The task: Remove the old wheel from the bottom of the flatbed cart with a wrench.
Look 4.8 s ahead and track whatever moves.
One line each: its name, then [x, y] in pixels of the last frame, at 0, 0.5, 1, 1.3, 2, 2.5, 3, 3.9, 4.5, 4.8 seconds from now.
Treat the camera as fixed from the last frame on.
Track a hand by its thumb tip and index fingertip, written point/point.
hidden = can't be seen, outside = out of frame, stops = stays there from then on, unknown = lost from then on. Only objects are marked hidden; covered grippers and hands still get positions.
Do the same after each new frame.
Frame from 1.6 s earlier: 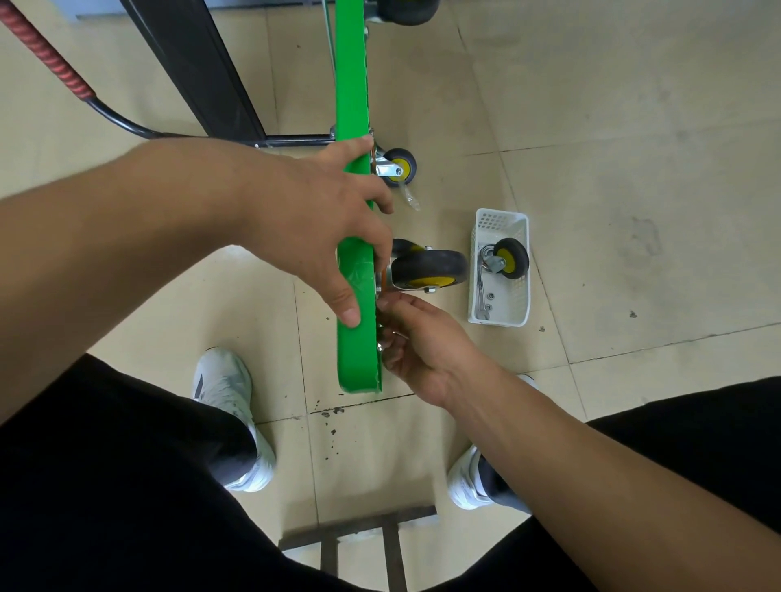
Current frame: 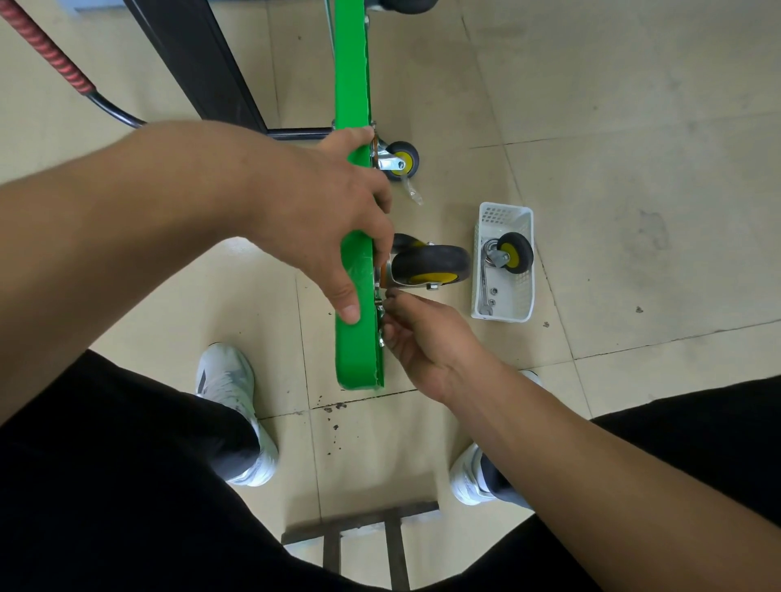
small silver hex nut: [388, 302] [429, 308] [493, 300] [521, 292] [517, 300] [517, 300] [517, 300] hidden hidden hidden
right hand: [382, 306]/[377, 298] [423, 307]/[427, 300] [485, 304]/[488, 302] [516, 303]/[520, 300] [514, 291]/[520, 276] [498, 245]/[502, 223] [420, 201]/[419, 190] [369, 232]/[387, 246] [381, 245]/[380, 249] [378, 234]/[383, 245]

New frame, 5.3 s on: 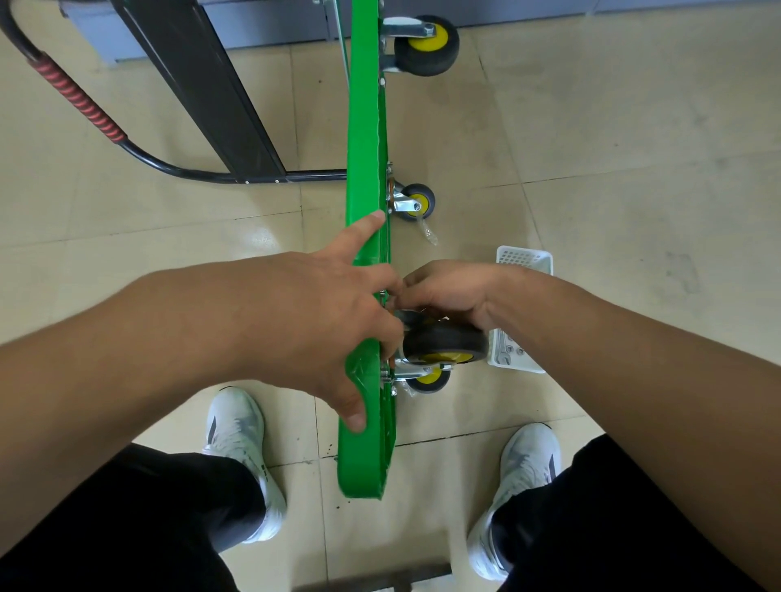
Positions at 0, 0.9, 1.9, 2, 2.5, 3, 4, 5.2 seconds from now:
small silver hex nut: [395, 299] [392, 296] [396, 296] [397, 296] [397, 295] [396, 296] [582, 334] [582, 334]
left hand: [396, 417]/[414, 340] [395, 419]/[410, 342] [392, 419]/[406, 342] [391, 418]/[404, 342] [395, 419]/[408, 342] [392, 422]/[408, 346] [386, 423]/[403, 348] [427, 414]/[429, 356]
right hand: [391, 315]/[393, 316] [383, 309]/[389, 302] [392, 297]/[394, 303] [395, 301]/[394, 306] [391, 300]/[393, 306] [392, 307]/[387, 296] [461, 273]/[457, 279] [552, 278]/[547, 249]

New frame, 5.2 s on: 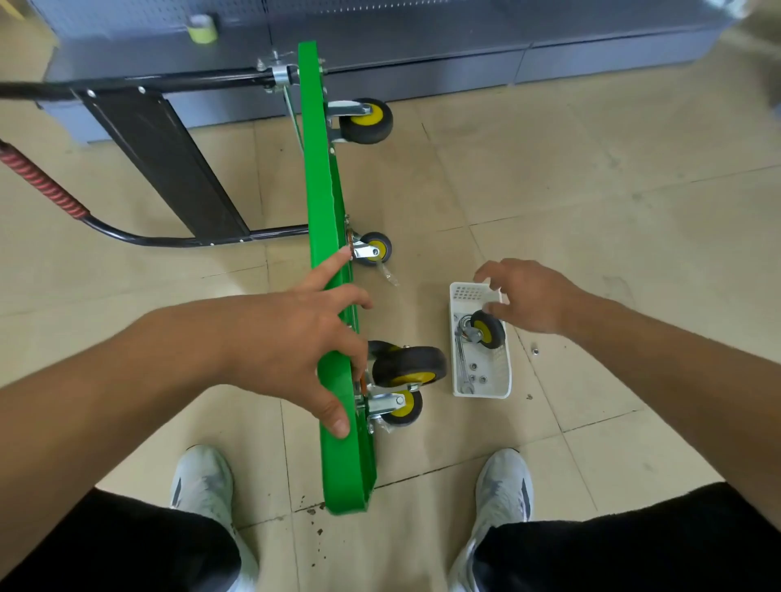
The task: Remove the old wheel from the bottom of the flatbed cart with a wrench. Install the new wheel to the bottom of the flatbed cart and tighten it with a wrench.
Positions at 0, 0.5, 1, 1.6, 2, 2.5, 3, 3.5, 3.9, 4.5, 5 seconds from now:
black and yellow swivel caster wheel: [404, 367] [404, 367] [404, 367] [404, 367] [404, 367] [404, 367] [404, 367] [404, 367] [382, 363] [380, 358] [411, 356]
small silver hex nut: [535, 350] [535, 350] [535, 350] [525, 355] [524, 353] [489, 369] [479, 370] hidden hidden hidden hidden
left hand: [358, 429]/[366, 380] [354, 428]/[362, 374] [334, 431]/[345, 385] [326, 420]/[356, 380] [347, 421]/[352, 380] [348, 425]/[358, 387] [351, 421]/[360, 387] [345, 419]/[359, 387] [345, 422]/[361, 387] [339, 414]/[358, 352] [341, 416]/[349, 367]
right hand: [486, 304]/[479, 280] [523, 340]/[522, 315] [534, 352]/[545, 335] [535, 372]/[526, 368] [523, 359]/[522, 352] [491, 375]/[487, 360] [487, 359]/[488, 343] [439, 380]/[408, 326] [363, 398]/[355, 298] [361, 393]/[356, 333] [397, 388]/[392, 343]

